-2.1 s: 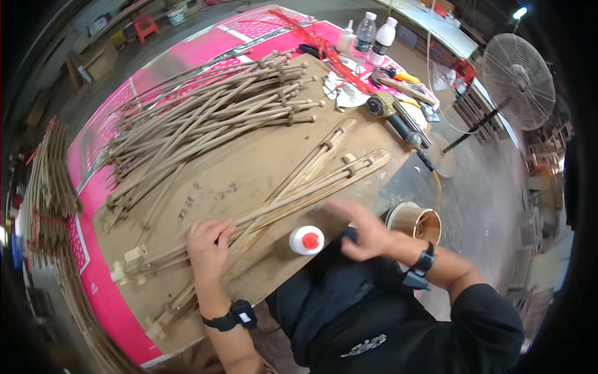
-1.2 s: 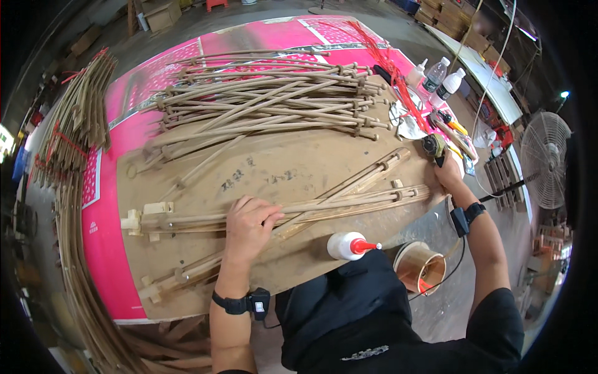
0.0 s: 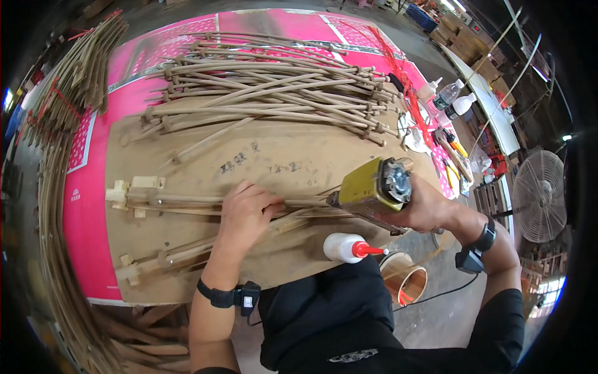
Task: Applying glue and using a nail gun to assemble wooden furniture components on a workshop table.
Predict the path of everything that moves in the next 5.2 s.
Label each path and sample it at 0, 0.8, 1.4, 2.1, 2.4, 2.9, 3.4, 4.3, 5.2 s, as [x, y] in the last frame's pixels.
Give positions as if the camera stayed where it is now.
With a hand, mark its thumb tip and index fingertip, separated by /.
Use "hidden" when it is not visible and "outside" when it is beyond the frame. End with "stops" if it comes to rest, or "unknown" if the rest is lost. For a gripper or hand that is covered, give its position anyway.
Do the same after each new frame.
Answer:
yellow pneumatic nail gun: [376, 190] [363, 192] [364, 194] [371, 196] [370, 196] [365, 196] [400, 191] [428, 172] [441, 176]
white glue bottle with red nozzle: [347, 248] [347, 248] [347, 248] [347, 248] [347, 248] [347, 248] [347, 248] [347, 248] [335, 248]
crossed wooden slat-and-rod assembly: [299, 206] [299, 206] [299, 206] [299, 206] [299, 206] [299, 206] [299, 206] [298, 200] [277, 164]
left hand: [277, 207]/[279, 199] [277, 207]/[282, 199] [276, 207]/[280, 200] [279, 207]/[282, 199] [277, 207]/[280, 199] [276, 208]/[278, 200] [279, 206]/[280, 199] [269, 228]/[268, 190] [232, 276]/[201, 224]
right hand: [378, 216]/[373, 196] [368, 216]/[363, 201] [366, 221]/[360, 205] [372, 223]/[366, 203] [370, 223]/[365, 205] [369, 224]/[364, 210] [394, 221]/[394, 189] [417, 184]/[429, 165] [316, 264]/[329, 215]

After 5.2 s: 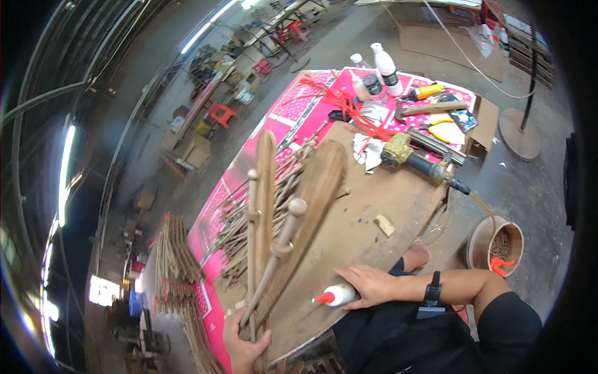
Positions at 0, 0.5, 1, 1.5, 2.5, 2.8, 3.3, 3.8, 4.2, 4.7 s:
white glue bottle with red nozzle: [336, 295] [338, 252] hidden hidden [342, 258] stops
crossed wooden slat-and-rod assembly: [271, 271] [290, 327] [324, 323] [326, 317] [254, 338] [207, 370] [201, 361] [201, 360] [201, 361] [204, 369]
left hand: [269, 331]/[244, 314] [287, 369]/[263, 356] [324, 344]/[294, 333] [336, 337]/[297, 327] outside outside outside outside outside outside
right hand: [347, 307]/[338, 271] [350, 273]/[344, 249] [354, 342]/[346, 320] [336, 322]/[333, 320] [291, 362]/[272, 341] [322, 307]/[304, 294] [326, 297]/[316, 287] [327, 297]/[316, 287] [326, 297]/[316, 287] [327, 291]/[317, 282]

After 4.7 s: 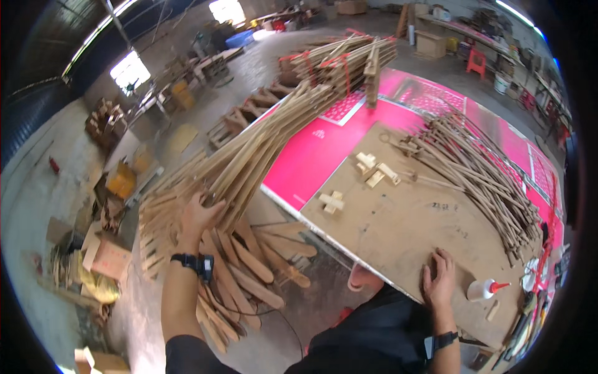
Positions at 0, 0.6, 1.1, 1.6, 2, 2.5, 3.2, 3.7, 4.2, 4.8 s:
white glue bottle with red nozzle: [483, 290] [483, 290] [483, 290] [483, 290] [483, 290] [483, 290] [483, 290] [483, 290] [483, 290] [467, 284]
crossed wooden slat-and-rod assembly: [252, 145] [243, 155] stops
light curved wooden slat: hidden hidden hidden [209, 268] [213, 288] [216, 286] [321, 279] [426, 256] [461, 232] [479, 187]
darker curved wooden slat: hidden hidden hidden [189, 268] [191, 275] [188, 275] [309, 306] [418, 280] [483, 277] [485, 219]
left hand: [221, 204]/[204, 195] [246, 295]/[229, 291] [241, 288]/[230, 287] [223, 288]/[226, 285] [207, 284]/[214, 277] [201, 289]/[203, 275] [358, 294]/[361, 302] [341, 275]/[363, 222] [377, 230]/[403, 168] [408, 209]/[429, 162]
right hand: [427, 269]/[435, 256] [433, 267]/[440, 254] [433, 265]/[439, 252] [428, 264]/[434, 251] [433, 264]/[439, 251] [426, 268]/[432, 256] [360, 369]/[377, 335] [464, 345]/[485, 333] [504, 330]/[525, 322] [451, 284]/[476, 275]

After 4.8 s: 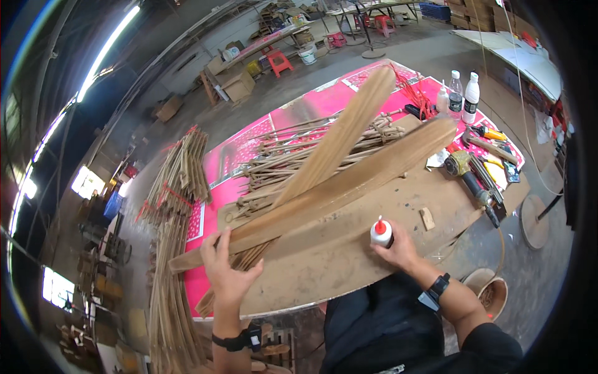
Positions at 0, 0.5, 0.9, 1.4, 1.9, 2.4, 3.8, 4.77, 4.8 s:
white glue bottle with red nozzle: [381, 234] [360, 267] [366, 266] [375, 263] [377, 262] [376, 264] [372, 271] [363, 269] [363, 268]
light curved wooden slat: [313, 173] [349, 225] [360, 230] [349, 243] stops
darker curved wooden slat: [318, 201] [353, 234] [360, 238] [346, 239] [343, 239] [350, 238] stops
left hand: [256, 262]/[228, 229] [302, 263]/[294, 232] [324, 262]/[314, 232] [348, 260]/[331, 232] [334, 262]/[320, 235] [335, 257]/[325, 236] [342, 200]/[340, 188] [303, 236]/[303, 230] [305, 240]/[305, 234]
right hand: [371, 247]/[385, 217] [358, 282]/[356, 256] [362, 281]/[362, 256] [372, 279]/[373, 255] [373, 277]/[376, 253] [373, 279]/[375, 255] [367, 284]/[369, 260] [359, 283]/[361, 258] [359, 283]/[361, 257]

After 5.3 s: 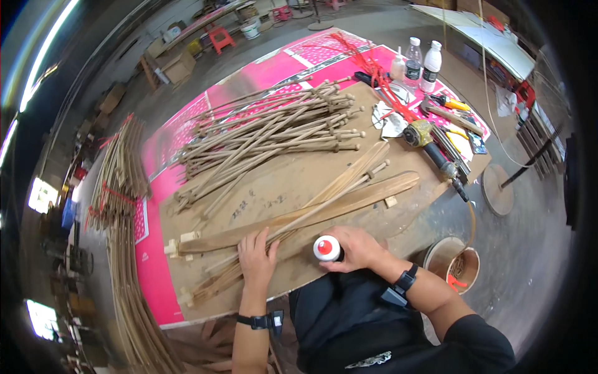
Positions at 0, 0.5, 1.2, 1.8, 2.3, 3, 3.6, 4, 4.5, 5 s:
white glue bottle with red nozzle: [327, 249] [334, 246] [335, 247] [344, 239] [343, 241] [347, 253] [411, 201] [414, 182] [400, 175] [398, 168]
wooden rod with knob end: [299, 221] [294, 225] [292, 223] [279, 234] [281, 232] [300, 215] [296, 220] stops
left hand: [274, 243]/[265, 230] [279, 241]/[275, 232] [277, 241]/[274, 233] [282, 240]/[279, 230] [281, 239]/[277, 230] [271, 244]/[269, 236] stops
right hand: [324, 267]/[321, 242] [327, 262]/[328, 235] [329, 263]/[329, 237] [340, 255]/[338, 231] [340, 255]/[336, 229] [343, 273]/[342, 245] [403, 224]/[414, 195] [412, 199]/[423, 173] [402, 187]/[406, 162] [398, 177]/[405, 154]

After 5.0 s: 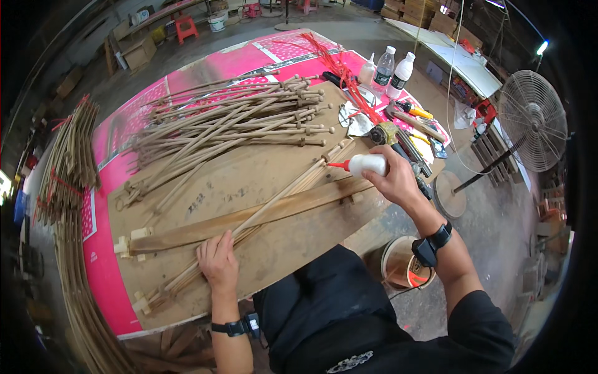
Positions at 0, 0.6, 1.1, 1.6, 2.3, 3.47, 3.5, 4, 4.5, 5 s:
white glue bottle with red nozzle: [365, 165] [363, 158] [363, 169] [315, 204] [315, 208] [197, 282] [197, 281] [195, 281] [214, 283] [306, 243]
wooden rod with knob end: [255, 216] [253, 218] [251, 221] [247, 225] [245, 226] [232, 230] [232, 230] [232, 230] [229, 233] [244, 225]
left hand: [232, 242]/[229, 233] [233, 242]/[230, 232] [233, 242]/[230, 232] [235, 241]/[233, 231] [239, 238]/[236, 229] [250, 241]/[235, 216] [250, 241]/[235, 216] [247, 240]/[236, 216] [251, 241]/[236, 218] [239, 237]/[238, 226]
right hand: [366, 174]/[373, 152] [363, 165]/[372, 147] [364, 175]/[372, 156] [315, 213]/[321, 187] [318, 218]/[320, 190] [210, 290]/[196, 266] [210, 290]/[195, 265] [207, 288]/[193, 262] [223, 290]/[216, 266] [297, 262]/[299, 232]

